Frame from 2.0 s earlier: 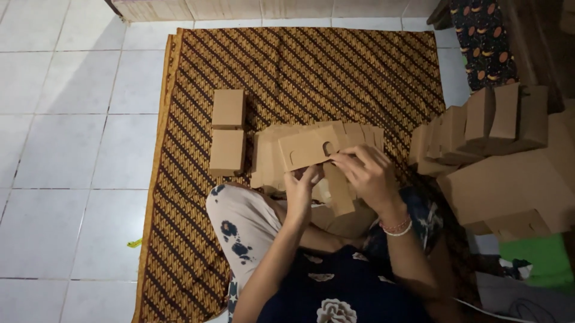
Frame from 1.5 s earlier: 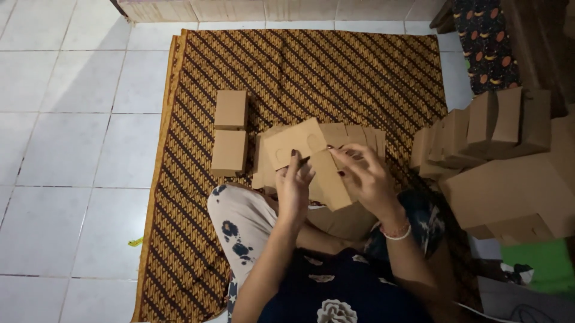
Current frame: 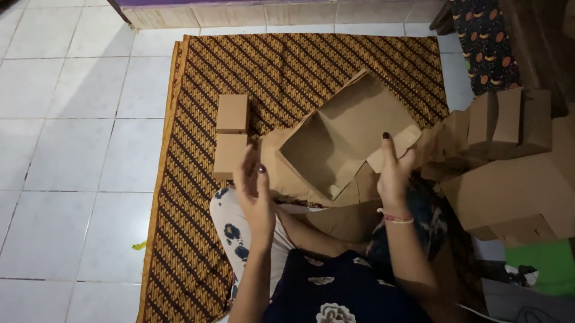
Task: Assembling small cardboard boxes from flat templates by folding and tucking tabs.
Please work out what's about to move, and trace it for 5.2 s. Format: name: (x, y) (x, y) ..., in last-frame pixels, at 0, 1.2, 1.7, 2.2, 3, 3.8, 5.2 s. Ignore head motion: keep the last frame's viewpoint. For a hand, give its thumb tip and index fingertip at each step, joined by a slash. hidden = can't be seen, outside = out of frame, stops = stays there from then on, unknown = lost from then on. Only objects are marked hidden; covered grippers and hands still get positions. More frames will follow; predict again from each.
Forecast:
small brown cardboard box: (343, 139) (322, 150) (326, 152) (330, 155) (309, 155) (303, 159) (323, 175)
left hand: (267, 167)/(252, 147) (276, 177)/(288, 168) (302, 181)/(281, 161) (312, 184)/(280, 163) (289, 153)/(278, 152) (299, 172)/(280, 168) (306, 185)/(294, 167)
right hand: (384, 135)/(399, 131) (363, 166)/(391, 154) (373, 160)/(392, 144) (383, 158)/(400, 131) (356, 171)/(358, 145) (347, 180)/(332, 150) (348, 179)/(359, 172)

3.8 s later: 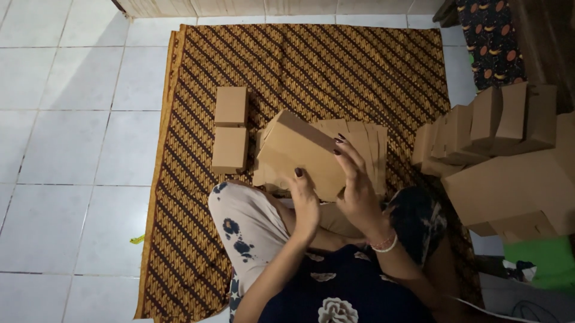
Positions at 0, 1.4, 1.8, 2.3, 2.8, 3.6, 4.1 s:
small brown cardboard box: (304, 156) (327, 168) (358, 123) (368, 101) (358, 87) stops
left hand: (300, 170)/(280, 166) (307, 183)/(295, 164) (312, 214)/(308, 205) (311, 225)/(304, 215) (313, 225)/(307, 215) (311, 224)/(305, 215) (311, 229)/(305, 219)
right hand: (349, 179)/(335, 149) (350, 176)/(360, 169) (378, 132)/(382, 139) (382, 108)/(392, 105) (376, 94)/(382, 91) (355, 130)/(364, 120) (354, 182)/(369, 175)

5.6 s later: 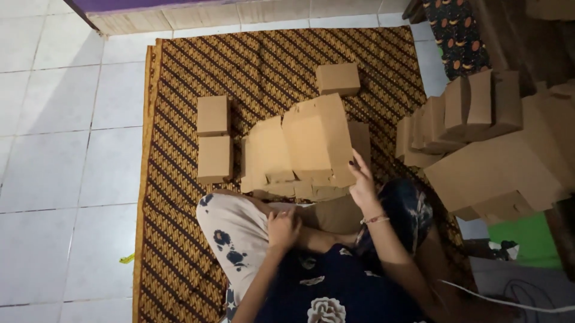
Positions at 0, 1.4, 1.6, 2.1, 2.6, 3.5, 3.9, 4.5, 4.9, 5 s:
cardboard box template: (301, 145) (266, 179) (277, 182) (312, 185) (291, 167) stops
left hand: (300, 221)/(295, 209) (266, 199)/(259, 184) (267, 212)/(272, 196) (271, 216)/(272, 181) (278, 193)/(277, 194) (305, 191)/(299, 173) (310, 190)/(303, 176) (312, 189)/(308, 173) stops
right hand: (350, 162)/(353, 149) (318, 205)/(301, 184) (340, 163)/(338, 137) (347, 156)/(345, 151) (342, 158)/(337, 159) (327, 168)/(327, 165) (323, 171)/(323, 168) (319, 172)/(318, 168) stops

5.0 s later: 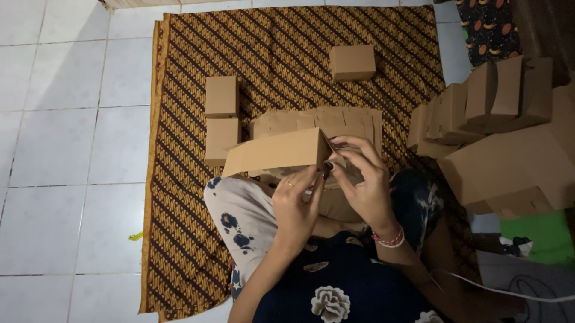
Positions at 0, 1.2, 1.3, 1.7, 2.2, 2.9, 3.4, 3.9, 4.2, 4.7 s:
cardboard box template: (296, 152) (297, 145) (297, 145) (299, 148) (298, 152) (299, 149) (304, 144) (317, 149) (330, 154) (337, 160)
left hand: (321, 179)/(317, 162) (317, 174)/(316, 161) (318, 174)/(317, 160) (320, 174)/(319, 160) (326, 174)/(322, 161) (333, 180)/(320, 151) (315, 181)/(318, 156) (268, 163)/(272, 156) (287, 175)/(289, 162) (299, 186)/(300, 179)
right hand: (328, 161)/(328, 158) (336, 165)/(334, 162) (338, 164)/(340, 161) (335, 165)/(338, 163) (336, 161)/(337, 159) (331, 164)/(332, 160) (360, 156)/(361, 164) (384, 155)/(384, 166) (395, 153)/(399, 159) (395, 143)/(409, 153)

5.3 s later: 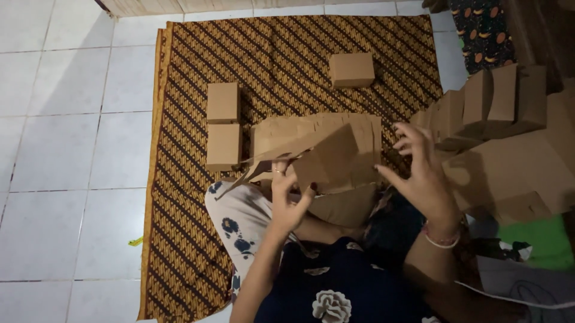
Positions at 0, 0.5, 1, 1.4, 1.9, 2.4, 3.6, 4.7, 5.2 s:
cardboard box template: (305, 164) (289, 154) (295, 154) (304, 156) (306, 156) (299, 160) (295, 155) (296, 151) (296, 147)
left hand: (314, 184)/(314, 184) (329, 196)/(314, 199) (333, 188)/(333, 173) (332, 178)/(335, 172) (329, 169)/(336, 176) (324, 164)/(331, 165) (322, 158)/(325, 153) (326, 161)/(323, 160) (335, 164)/(335, 167)
right hand: (380, 163)/(396, 123) (307, 183)/(305, 172) (327, 161)/(322, 159) (339, 150)/(338, 149) (347, 149)/(342, 149) (339, 158)/(339, 158) (340, 157)/(339, 155) (350, 162)/(349, 160) (335, 171)/(323, 153)

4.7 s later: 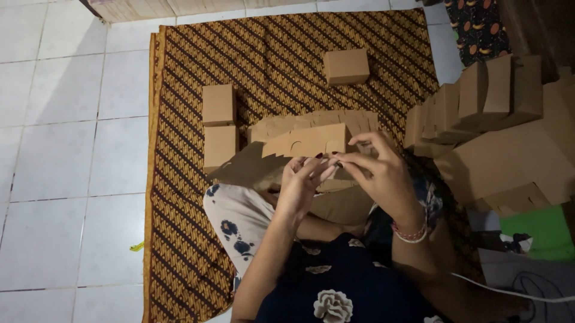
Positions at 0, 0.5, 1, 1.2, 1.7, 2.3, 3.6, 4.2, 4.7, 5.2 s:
cardboard box template: (289, 151) (289, 147) (290, 154) (289, 155) (312, 166) (315, 168) (306, 167) (307, 167) (302, 166) (301, 165)
left hand: (319, 160)/(317, 159) (329, 162)/(330, 165) (332, 178)/(329, 173) (334, 179)/(324, 176) (305, 160)/(309, 153) (294, 145)/(293, 151) (324, 176)/(315, 163) (325, 174)/(323, 164) (323, 173)/(319, 166) (301, 173)/(312, 157)
right hand: (343, 160)/(342, 158) (329, 170)/(316, 152) (321, 165)/(317, 158) (325, 167)/(318, 163) (343, 151)/(336, 148) (350, 149)/(341, 153) (340, 145)/(340, 145) (340, 146)/(341, 147) (339, 147)/(339, 149) (336, 150)/(333, 151)

